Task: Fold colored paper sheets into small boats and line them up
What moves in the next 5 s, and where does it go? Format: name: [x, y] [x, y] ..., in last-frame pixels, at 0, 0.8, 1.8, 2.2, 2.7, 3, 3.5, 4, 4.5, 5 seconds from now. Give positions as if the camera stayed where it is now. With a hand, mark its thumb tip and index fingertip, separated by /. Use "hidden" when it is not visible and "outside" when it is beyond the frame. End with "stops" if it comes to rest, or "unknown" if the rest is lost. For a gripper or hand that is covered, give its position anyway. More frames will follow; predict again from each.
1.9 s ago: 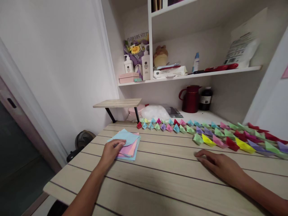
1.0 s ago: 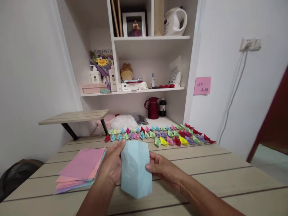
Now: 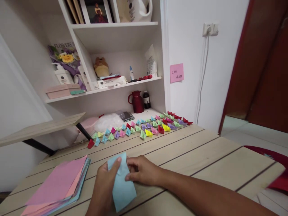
light blue paper sheet: [122, 182] [120, 161] [127, 163] [130, 163] stops
left hand: [124, 158]/[123, 159] [116, 159]/[117, 151] [124, 167]/[119, 161] [120, 163]/[121, 164] stops
right hand: [123, 183]/[127, 176] [127, 165]/[130, 162] [144, 157]/[141, 158] [152, 147]/[149, 143] [154, 146]/[148, 142] [153, 144]/[148, 140] [153, 144]/[147, 139] [152, 144]/[148, 140] [153, 144]/[148, 140] [152, 147]/[146, 142]

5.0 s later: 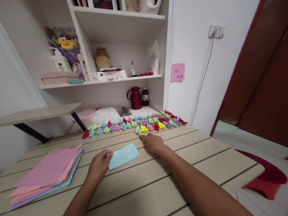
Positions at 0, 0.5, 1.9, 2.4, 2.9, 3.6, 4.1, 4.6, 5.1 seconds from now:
light blue paper sheet: [123, 156] [123, 156] [123, 156] [128, 162] [121, 152] [118, 148] [114, 151] [117, 154] [116, 150]
left hand: [114, 153]/[115, 155] [114, 153]/[114, 155] [114, 154]/[115, 155] [120, 154]/[121, 152] [108, 144]/[109, 140] [120, 150]/[123, 147] [117, 151]/[115, 149] [120, 151]/[119, 147] [119, 149]/[121, 150]
right hand: [146, 142]/[140, 137] [145, 140]/[140, 136] [144, 141]/[138, 137] [128, 150]/[126, 145] [127, 151]/[124, 138] [129, 144]/[124, 139] [131, 149]/[122, 135] [124, 159]/[122, 157] [125, 153]/[130, 150]

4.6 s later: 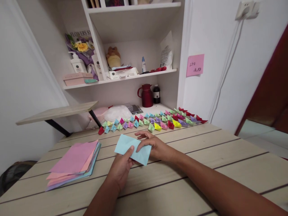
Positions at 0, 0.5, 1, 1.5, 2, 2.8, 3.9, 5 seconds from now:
light blue paper sheet: [133, 149] [131, 146] [131, 145] [130, 141] [138, 145] [144, 154] [137, 145] [134, 141]
left hand: [136, 147]/[134, 143] [134, 145]/[136, 146] [139, 149]/[135, 146] [135, 146]/[133, 147] [139, 148]/[137, 150] [136, 147]/[138, 149] [137, 149]/[136, 149] [139, 147]/[138, 146]
right hand: [141, 155]/[138, 153] [140, 149]/[146, 147] [141, 148]/[141, 137] [141, 145]/[145, 149] [141, 150]/[146, 147] [142, 148]/[138, 144] [141, 143]/[147, 141] [140, 151]/[139, 143]

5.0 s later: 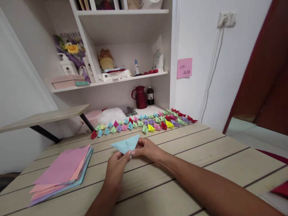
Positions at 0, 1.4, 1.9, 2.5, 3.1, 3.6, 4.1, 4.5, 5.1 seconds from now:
light blue paper sheet: [126, 145] [136, 150] [135, 149] [135, 150] [136, 148] [136, 148] [134, 149] stops
left hand: [132, 151]/[131, 149] [128, 147]/[128, 157] [132, 148]/[131, 151] [129, 148]/[128, 155] [130, 148]/[129, 159] [130, 148]/[128, 152] [127, 147]/[127, 153] [126, 147]/[128, 156] [123, 146]/[128, 155]
right hand: [132, 154]/[132, 146] [133, 147]/[133, 148] [133, 147]/[133, 147] [131, 149]/[132, 149] [133, 147]/[134, 148] [133, 146]/[133, 147] [131, 147]/[132, 147] stops

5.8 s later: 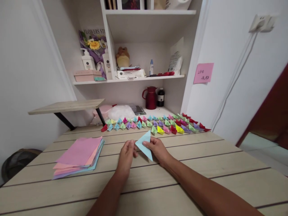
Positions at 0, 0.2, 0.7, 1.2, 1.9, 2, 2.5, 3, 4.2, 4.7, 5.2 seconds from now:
light blue paper sheet: [144, 145] [144, 147] [144, 147] [141, 147] [143, 151] [143, 151] [143, 150] [144, 151] [144, 151] [148, 151] [150, 153]
left hand: [134, 141]/[137, 145] [139, 143]/[137, 147] [139, 144]/[137, 150] [135, 143]/[133, 151] [137, 144]/[135, 153] [138, 144]/[135, 153] [138, 143]/[135, 151] [139, 143]/[136, 151] [139, 143]/[137, 152] [142, 145]/[139, 152] [144, 147]/[143, 142]
right hand: [143, 144]/[142, 144] [142, 145]/[140, 145] [141, 145]/[142, 147] [151, 134]/[145, 131] [150, 137]/[144, 135] [149, 138]/[143, 137] [150, 140]/[146, 139] [149, 143]/[145, 139] [148, 143]/[145, 139] [146, 150]/[144, 141] [151, 149]/[149, 146]

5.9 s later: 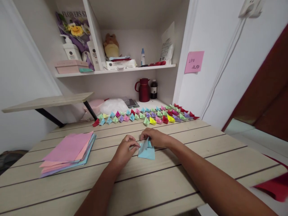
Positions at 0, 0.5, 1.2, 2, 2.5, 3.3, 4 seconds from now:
left hand: [138, 148]/[141, 149] [137, 148]/[140, 150] [149, 163]/[147, 154] [141, 152]/[144, 146] [143, 154]/[146, 148] [151, 157]/[145, 152] [145, 154]/[147, 148]
right hand: [149, 145]/[142, 141] [153, 150]/[152, 150] [160, 155]/[148, 147] [154, 149]/[152, 148] [157, 160]/[147, 149] [149, 147]/[150, 148] [153, 154]/[149, 149]

